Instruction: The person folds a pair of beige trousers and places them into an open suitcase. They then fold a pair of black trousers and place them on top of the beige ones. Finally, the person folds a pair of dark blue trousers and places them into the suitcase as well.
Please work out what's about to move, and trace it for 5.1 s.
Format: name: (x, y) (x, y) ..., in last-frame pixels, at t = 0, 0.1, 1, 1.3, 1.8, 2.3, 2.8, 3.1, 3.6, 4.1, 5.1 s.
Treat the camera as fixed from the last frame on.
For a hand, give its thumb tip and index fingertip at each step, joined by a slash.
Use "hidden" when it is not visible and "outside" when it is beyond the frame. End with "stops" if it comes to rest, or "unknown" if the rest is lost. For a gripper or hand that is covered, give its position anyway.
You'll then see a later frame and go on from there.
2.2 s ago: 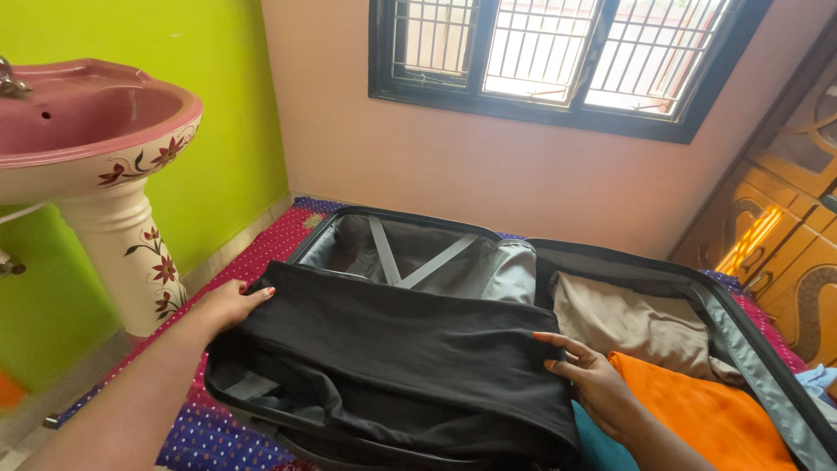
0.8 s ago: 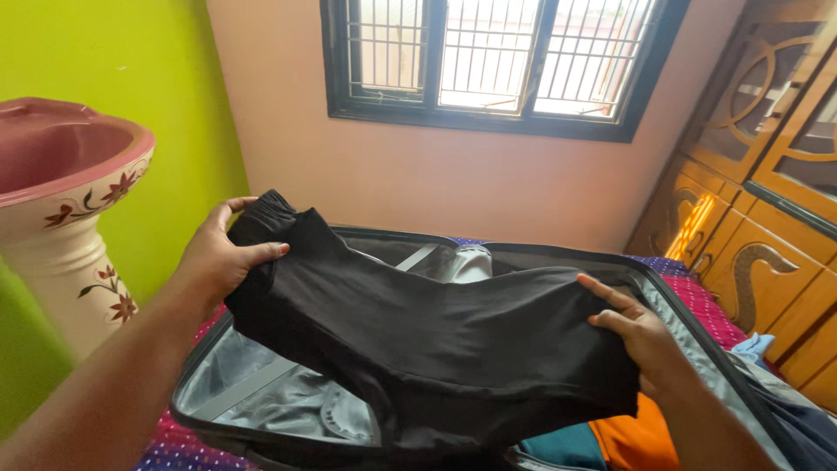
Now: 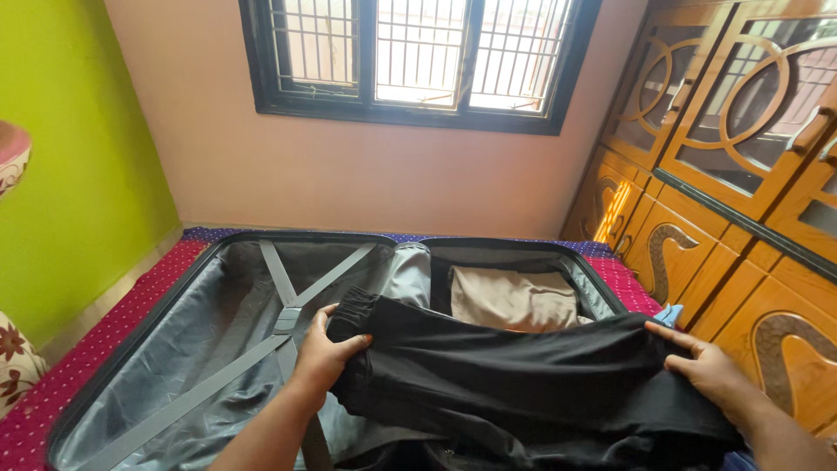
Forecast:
black trousers: (510, 379) (527, 380) (535, 384) (540, 382) (575, 390) (566, 384) (569, 393) (577, 399) (581, 399) (530, 394) (517, 371)
left hand: (367, 341)/(344, 310) (370, 346)/(346, 316) (374, 355)/(343, 322) (375, 346)/(348, 314) (496, 329)/(492, 296) (473, 341)/(470, 328) (529, 427)/(513, 354) (532, 424)/(518, 367) (533, 423)/(537, 371) (526, 432)/(535, 379) (474, 361)/(473, 336)
right hand: (665, 364)/(645, 326) (676, 357)/(662, 317) (457, 357)/(451, 352) (464, 347)/(451, 357) (505, 331)/(475, 345) (513, 326)/(485, 338) (568, 332)/(540, 348) (595, 344)/(608, 320) (677, 378)/(698, 368) (494, 343)/(490, 330) (478, 411)/(492, 360)

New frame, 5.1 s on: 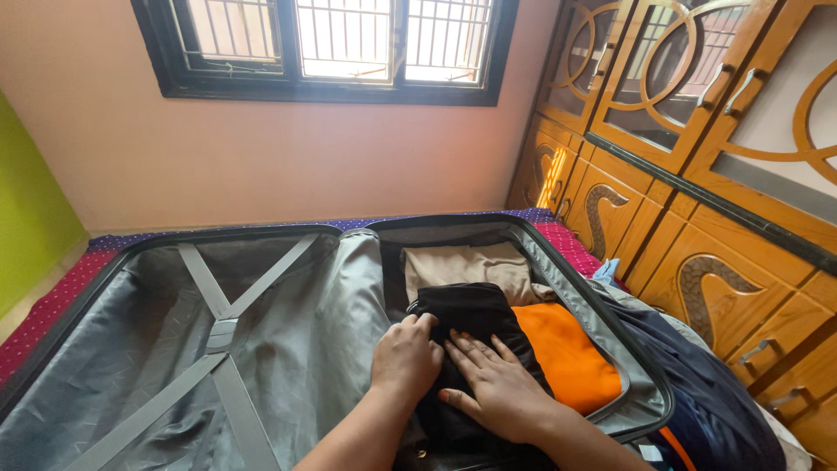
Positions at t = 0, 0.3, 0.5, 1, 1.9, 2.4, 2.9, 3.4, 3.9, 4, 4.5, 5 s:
black trousers: (477, 347) (475, 343) (477, 344) (466, 339) (409, 247) (406, 295) (413, 291) (417, 290) (416, 283) (416, 287) (416, 301) (418, 306)
left hand: (434, 343)/(429, 318) (435, 347)/(417, 311) (435, 347)/(413, 306) (399, 300)/(392, 284) (308, 301)/(314, 283) (313, 301)/(318, 280) (319, 291)/(322, 272) (324, 286)/(334, 269) (329, 290)/(338, 274) (330, 294)/(340, 278) (335, 294)/(347, 278) (372, 280)/(374, 272)
right hand: (443, 395)/(452, 339) (438, 398)/(447, 341) (426, 409)/(448, 338) (460, 351)/(455, 282) (457, 226)/(446, 216) (432, 287)/(447, 258) (375, 285)/(376, 271) (376, 291)/(376, 273) (379, 325)/(379, 293) (382, 311)/(380, 293) (397, 271)/(412, 247) (396, 278)/(408, 247)

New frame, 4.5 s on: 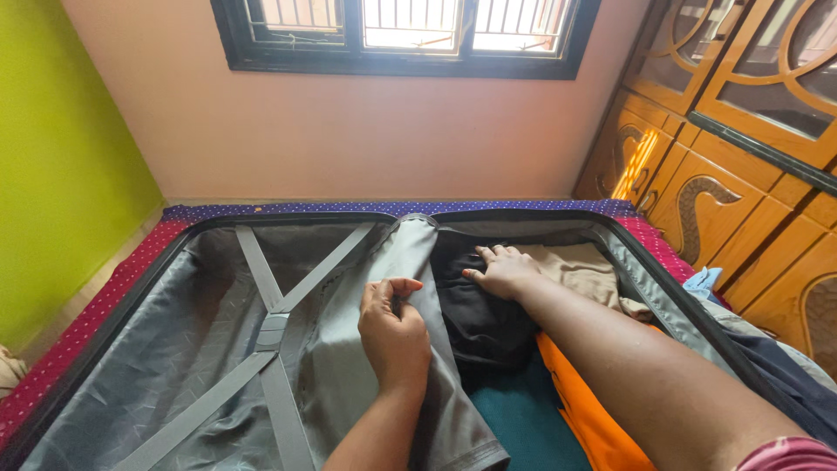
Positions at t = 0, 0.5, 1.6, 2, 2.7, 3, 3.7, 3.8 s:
dark blue trousers: (791, 390) (791, 390) (791, 390) (791, 390) (791, 390) (791, 390) outside outside
left hand: (401, 305)/(415, 289) (450, 302)/(453, 291) (502, 344)/(495, 350) (493, 343)/(486, 358) (479, 344)/(464, 356) (481, 346)/(463, 359) (474, 358)/(458, 370) (472, 360)/(455, 371)
right hand: (464, 273)/(480, 245) (461, 280)/(476, 246) (716, 437)/(695, 393) outside outside (804, 451)/(799, 438) (730, 406)/(754, 395) (733, 407)/(755, 398)

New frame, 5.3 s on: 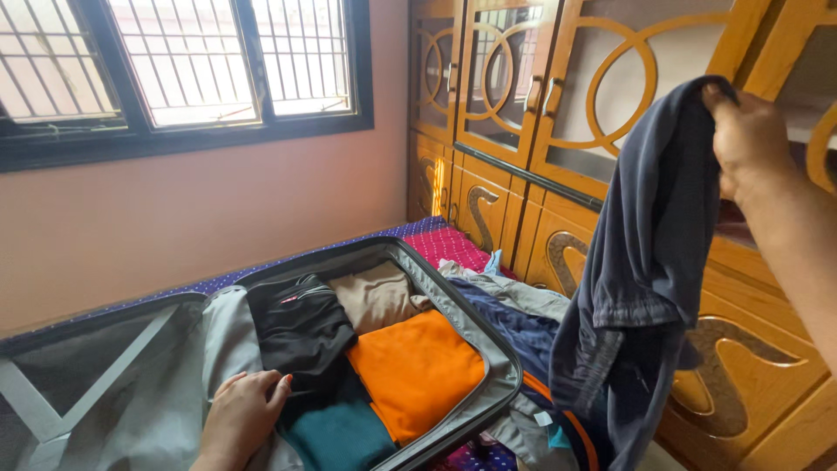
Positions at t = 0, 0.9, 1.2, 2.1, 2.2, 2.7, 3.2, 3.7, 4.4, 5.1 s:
dark blue trousers: (647, 262) (698, 256) (683, 303) (627, 320) (625, 301) (667, 363) (648, 398) (616, 390) outside (455, 454)
left hand: (290, 378)/(279, 387) (434, 293)/(372, 250) (386, 232)/(337, 179) (546, 309)/(489, 264) (538, 351)/(483, 311) (421, 295)/(389, 297) (487, 360)/(510, 297) (466, 305)/(442, 224) (442, 280)/(410, 246) (412, 328)/(414, 243)
right hand: (712, 89)/(697, 94) outside outside (597, 49)/(593, 36) (619, 28)/(612, 14) (667, 54)/(670, 55) (597, 108)/(586, 108) (571, 161)/(569, 160) (458, 335)/(436, 308) (512, 389)/(492, 398)

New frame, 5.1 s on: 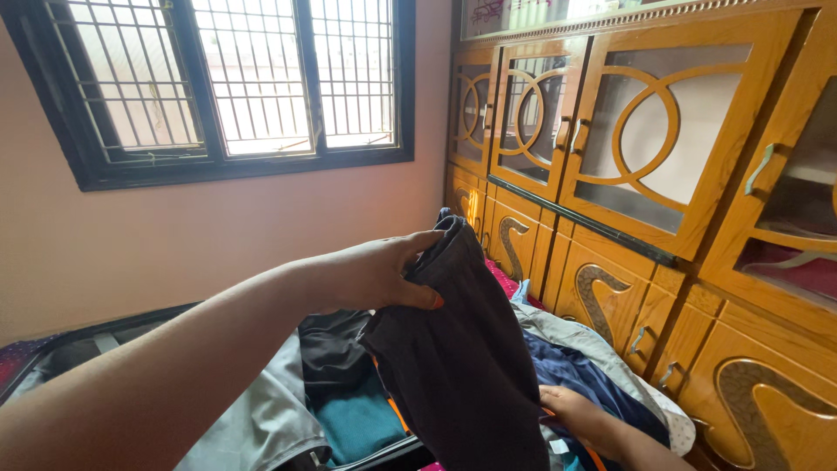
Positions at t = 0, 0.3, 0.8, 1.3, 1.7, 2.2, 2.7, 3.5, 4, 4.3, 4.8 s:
dark blue trousers: (464, 360) (464, 362) (518, 334) (477, 351) (558, 322) (632, 249) (628, 249) (240, 301) (206, 350) (181, 375) (183, 422)
left hand: (442, 303)/(446, 245) (438, 301)/(440, 241) (426, 251)/(444, 183) (425, 285)/(455, 208) (429, 242)/(460, 162) (487, 163)/(490, 87) (446, 154)/(445, 126) (75, 227)/(81, 205) outside outside outside
right hand: (531, 391)/(513, 400) (541, 439)/(532, 422) (700, 397)/(685, 385) (725, 365)/(718, 364) (726, 311)/(725, 317) (745, 287)/(746, 274) (725, 227)/(724, 193) (370, 302)/(369, 273) (246, 402)/(228, 392) (223, 396)/(204, 386) outside

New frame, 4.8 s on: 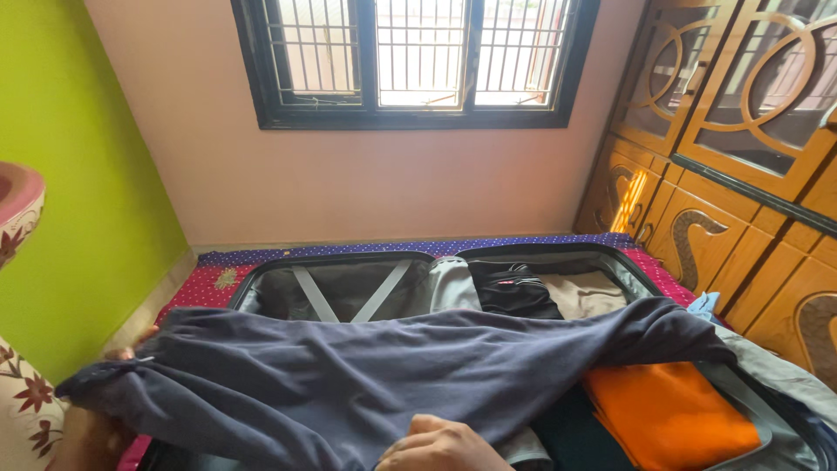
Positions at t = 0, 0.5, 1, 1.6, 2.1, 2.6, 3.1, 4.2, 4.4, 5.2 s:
dark blue trousers: (379, 377) (402, 389) (421, 383) (421, 380) (423, 381) (419, 380) (423, 385) (415, 385) (413, 381) (417, 378)
left hand: (127, 349)/(156, 341) (108, 364)/(137, 355) (384, 315)/(396, 317) (520, 362)/(512, 352) (526, 370)/(521, 354) (532, 360)/(523, 337) (578, 452)/(565, 400) (541, 356)/(539, 350) (547, 364)/(541, 360) (512, 361)/(494, 334)
right hand: outside outside (658, 322)/(649, 306) (654, 348)/(653, 314) (631, 348)/(619, 319) (691, 314)/(671, 316) (662, 400)/(653, 354) (614, 337)/(606, 301) (706, 305)/(694, 287) outside

